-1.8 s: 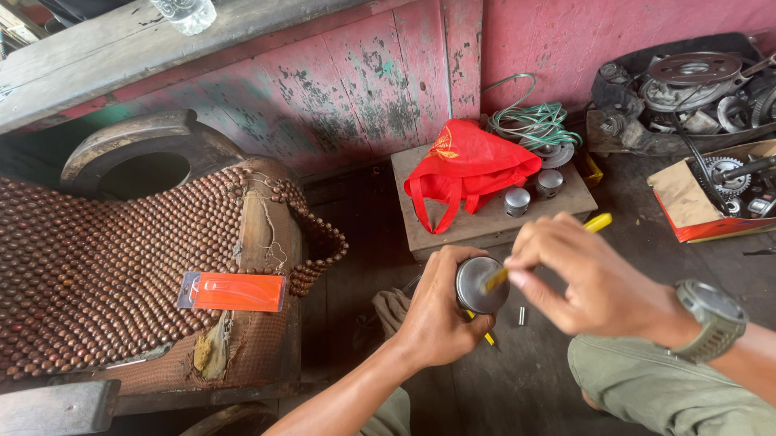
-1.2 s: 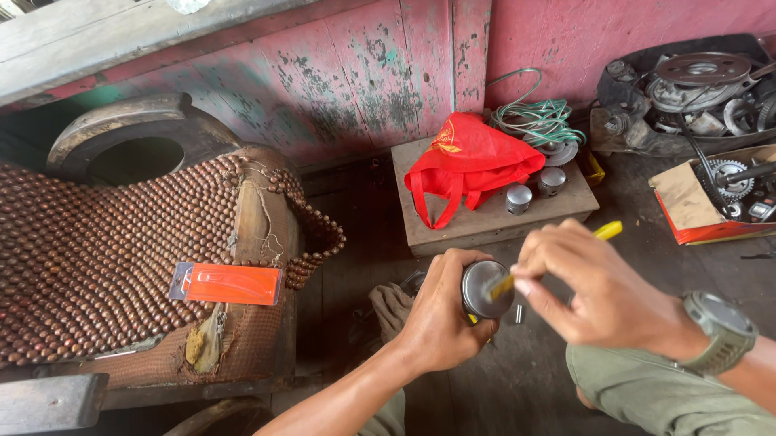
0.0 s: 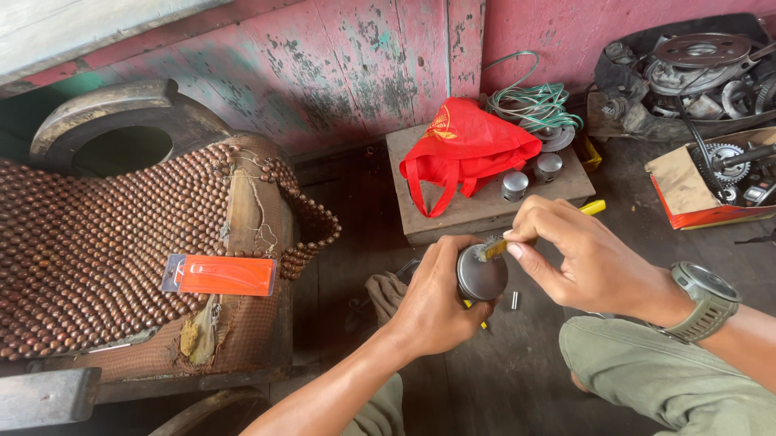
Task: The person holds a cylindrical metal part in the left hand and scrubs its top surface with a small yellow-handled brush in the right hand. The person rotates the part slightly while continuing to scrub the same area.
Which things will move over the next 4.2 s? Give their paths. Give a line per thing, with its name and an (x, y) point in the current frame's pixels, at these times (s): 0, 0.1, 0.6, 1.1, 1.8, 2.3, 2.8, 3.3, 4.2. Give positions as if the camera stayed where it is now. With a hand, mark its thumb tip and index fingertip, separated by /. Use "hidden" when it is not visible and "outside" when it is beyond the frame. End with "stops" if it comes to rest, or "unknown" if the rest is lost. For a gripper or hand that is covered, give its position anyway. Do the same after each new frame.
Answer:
small yellow-handled wire brush: (541, 230) (541, 243) (538, 249) (545, 241) (549, 242) (550, 247) (557, 246) (548, 256) (553, 238)
left hand: (491, 304)/(479, 248) (489, 307)/(483, 253) (504, 310)/(485, 259) (508, 311)/(483, 253) (513, 312)/(488, 255) (515, 317)/(491, 260) (517, 318)/(491, 256) (509, 313)/(490, 259) (511, 310)/(483, 252)
right hand: (514, 250)/(517, 248) (508, 264)/(512, 263) (506, 271)/(510, 269) (513, 261)/(513, 254) (514, 263)/(517, 257) (507, 269)/(513, 264) (517, 265)/(518, 257) (510, 279)/(511, 271) (519, 257)/(522, 253)

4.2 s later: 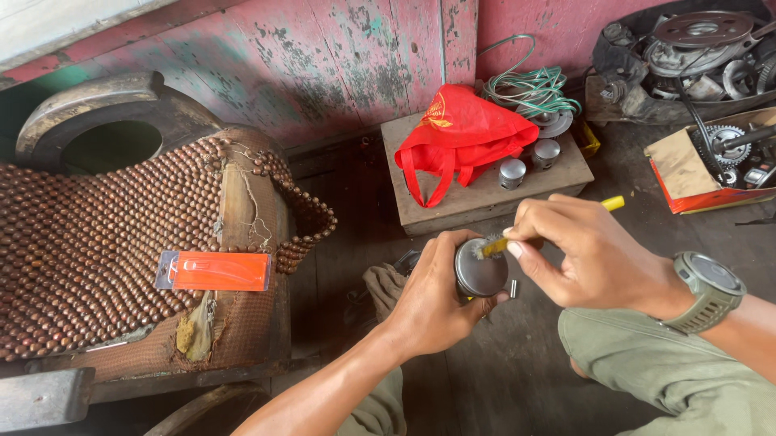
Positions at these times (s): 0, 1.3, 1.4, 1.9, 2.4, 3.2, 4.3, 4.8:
small yellow-handled wire brush: (549, 226) (538, 252) (538, 245) (546, 229) (545, 241) (547, 244) (550, 235) (542, 258)
right hand: (515, 247)/(517, 242) (502, 276)/(511, 278) (501, 271)/(506, 269) (510, 250)/(513, 246) (508, 262)/(510, 258) (506, 266)/(512, 265) (511, 257)/(515, 252) (506, 286)/(508, 286)

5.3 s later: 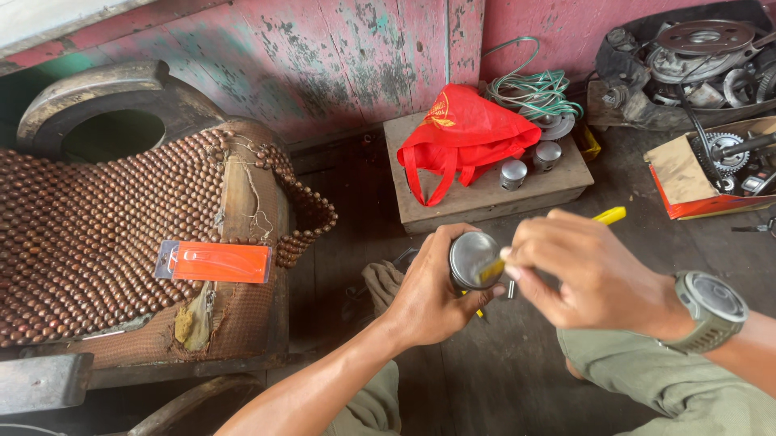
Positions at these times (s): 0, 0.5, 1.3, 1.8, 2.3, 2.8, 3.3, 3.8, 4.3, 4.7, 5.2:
small yellow-handled wire brush: (550, 245) (557, 231) (552, 246) (553, 241) (559, 230) (548, 251) (561, 225) (552, 246) (561, 231) (552, 249) (562, 223)
left hand: (505, 292)/(476, 238) (507, 294)/(476, 238) (503, 292)/(476, 236) (502, 289)/(472, 234) (506, 291)/(474, 234) (502, 288)/(473, 233) (503, 285)/(471, 233) (499, 285)/(470, 232) (502, 286)/(469, 232) (499, 284)/(465, 231) (496, 278)/(462, 228)
right hand: (510, 268)/(516, 266) (520, 250)/(520, 245) (517, 272)/(520, 271) (516, 268)/(520, 265) (519, 251)/(524, 248) (514, 278)/(516, 278) (523, 244)/(528, 243) (513, 271)/(516, 270) (521, 250)/(534, 253) (516, 271)/(521, 270) (524, 241)/(539, 244)

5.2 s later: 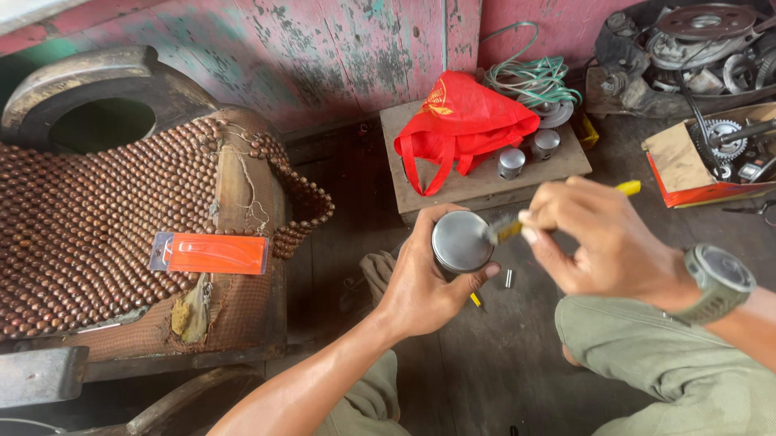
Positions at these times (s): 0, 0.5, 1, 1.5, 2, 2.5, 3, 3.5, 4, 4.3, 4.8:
cylindrical metal piston: (462, 242) (465, 245) (466, 246) (467, 248) (472, 252) stops
small yellow-handled wire brush: (564, 212) (564, 226) (560, 231) (568, 212) (559, 237) (567, 212) (558, 235) (564, 220) (554, 240) (554, 243) (564, 218)
left hand: (497, 268)/(463, 218) (497, 274)/(466, 218) (498, 275)/(467, 220) (500, 277)/(468, 222) (498, 284)/(474, 226) (504, 284)/(476, 226) (504, 286)/(477, 230) (503, 284)/(475, 227) (500, 284)/(474, 228) (496, 287)/(475, 227) (506, 289)/(478, 228)
right hand: (525, 230)/(540, 233) (524, 250)/(538, 255) (522, 255)/(535, 259) (526, 230)/(535, 231) (525, 262)/(527, 262) (530, 231)/(535, 230) (518, 257)/(528, 259) (526, 240)/(531, 237) (516, 265)/(519, 264) (517, 269)/(520, 268) (527, 237)/(532, 236)

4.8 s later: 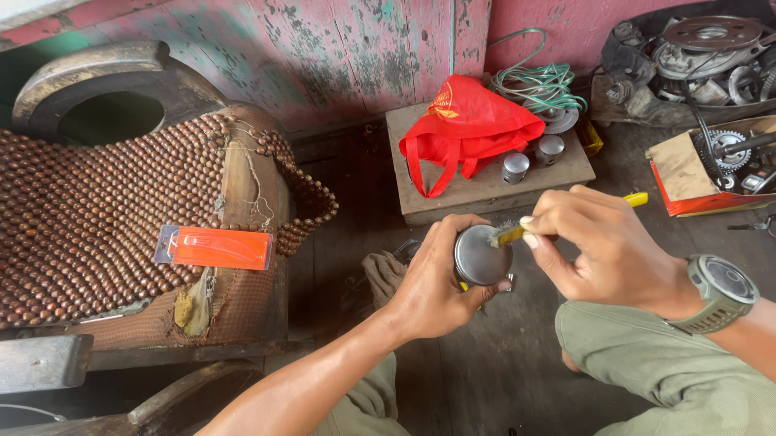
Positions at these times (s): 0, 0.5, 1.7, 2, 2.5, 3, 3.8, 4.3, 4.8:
small yellow-handled wire brush: (570, 219) (558, 245) (569, 220) (569, 226) (567, 235) (558, 244) (567, 225) (555, 250) (567, 229)
right hand: (532, 237)/(538, 236) (523, 270)/(528, 272) (530, 238)/(534, 238) (525, 246)/(538, 247) (525, 255)/(535, 257) (518, 266)/(522, 266) (525, 242)/(532, 244) (519, 276)/(522, 278) (523, 249)/(531, 249)

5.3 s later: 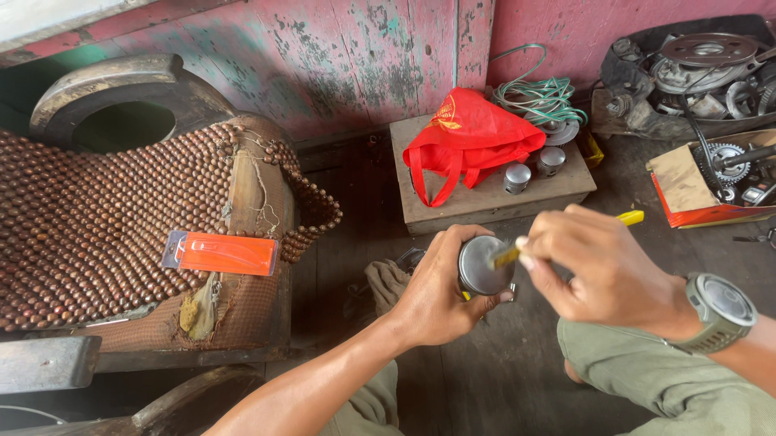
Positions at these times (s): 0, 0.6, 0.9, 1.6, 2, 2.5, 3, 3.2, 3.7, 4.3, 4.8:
small yellow-handled wire brush: (566, 240) (567, 237) (562, 248) (568, 241) (572, 233) (564, 244) (561, 251) (565, 243) (554, 260) (565, 243) (555, 260)
left hand: (513, 300)/(488, 240) (512, 295)/(487, 238) (510, 294)/(486, 237) (510, 295)/(484, 235) (511, 295)/(485, 235) (512, 296)/(488, 237) (507, 294)/(486, 236) (510, 296)/(487, 237) (499, 291)/(487, 241) (509, 294)/(485, 235) (502, 291)/(486, 239)
right hand: (526, 256)/(531, 256) (525, 255)/(531, 253) (522, 274)/(528, 269) (525, 262)/(539, 261) (528, 253)/(540, 253) (524, 266)/(539, 269) (523, 279)/(528, 275) (525, 263)/(535, 263) (521, 290)/(523, 289) (523, 263)/(532, 261) (520, 286)/(521, 286)

